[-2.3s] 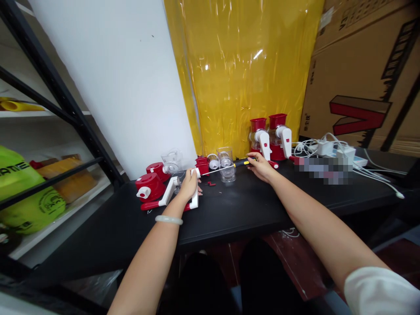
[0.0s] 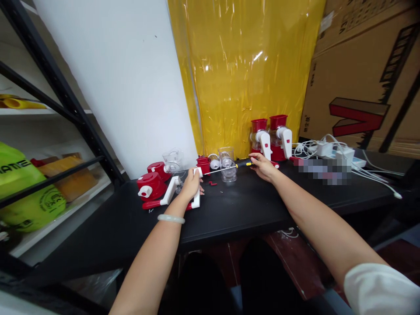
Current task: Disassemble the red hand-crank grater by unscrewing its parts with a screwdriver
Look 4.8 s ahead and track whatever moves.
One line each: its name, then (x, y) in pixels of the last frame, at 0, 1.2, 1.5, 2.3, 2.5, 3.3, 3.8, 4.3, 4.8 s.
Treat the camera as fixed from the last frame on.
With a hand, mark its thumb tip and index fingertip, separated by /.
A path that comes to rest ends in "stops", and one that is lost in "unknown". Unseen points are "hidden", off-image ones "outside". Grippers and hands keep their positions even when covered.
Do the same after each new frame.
right hand: (249, 159)/(251, 156) (248, 158)/(251, 157) (249, 162)/(250, 156) (248, 159)/(250, 157) (248, 163)/(249, 158) (247, 160)/(249, 158) (249, 157)/(251, 158) (250, 157)/(252, 166) (247, 157)/(250, 159)

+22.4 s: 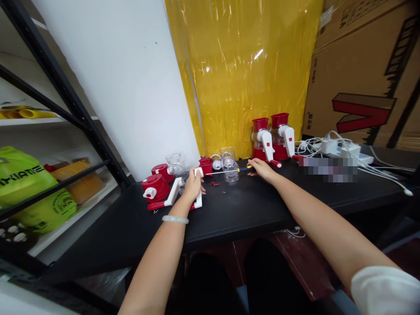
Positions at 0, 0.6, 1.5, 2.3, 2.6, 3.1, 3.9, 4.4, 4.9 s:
right hand: (246, 162)/(249, 166) (245, 165)/(249, 161) (251, 163)/(251, 160) (249, 162)/(253, 157) (249, 157)/(252, 161) stops

